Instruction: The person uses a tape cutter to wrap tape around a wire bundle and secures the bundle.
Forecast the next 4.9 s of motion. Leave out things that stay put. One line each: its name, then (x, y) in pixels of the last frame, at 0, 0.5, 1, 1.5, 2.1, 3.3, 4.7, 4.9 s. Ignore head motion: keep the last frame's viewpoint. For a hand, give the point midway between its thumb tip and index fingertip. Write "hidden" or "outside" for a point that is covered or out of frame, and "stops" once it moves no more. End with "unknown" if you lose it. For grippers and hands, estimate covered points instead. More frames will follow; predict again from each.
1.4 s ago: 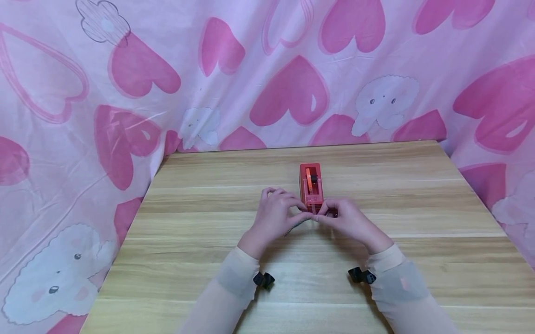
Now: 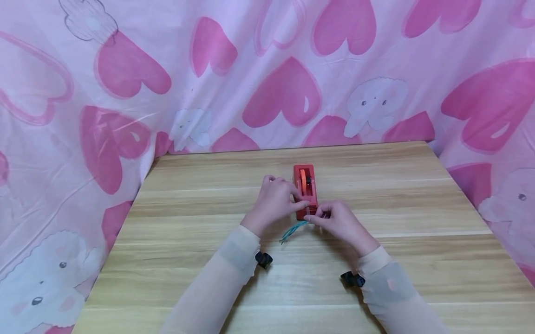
green wire bundle: (307, 222) (307, 221) (308, 221) (307, 221) (307, 221) (310, 209) (306, 205) (306, 205)
right hand: (311, 223) (312, 222) (312, 221) (313, 221) (310, 220) (316, 208) stops

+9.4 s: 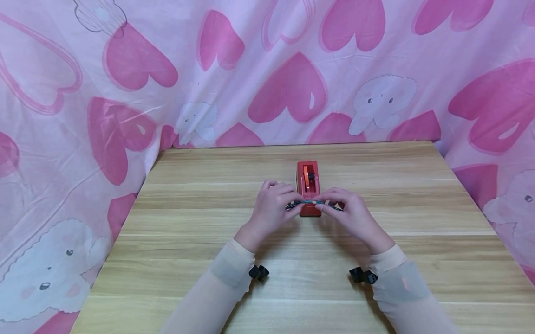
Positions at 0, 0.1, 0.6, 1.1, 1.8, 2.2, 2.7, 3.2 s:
green wire bundle: (313, 201) (314, 202) (313, 205) (312, 202) (311, 203) (311, 204) (310, 206) (307, 220)
left hand: (306, 203) (306, 203) (306, 205) (304, 204) (304, 205) (303, 206) (300, 208) (297, 222)
right hand: (317, 204) (316, 204) (316, 207) (316, 204) (315, 206) (315, 207) (317, 210) (315, 226)

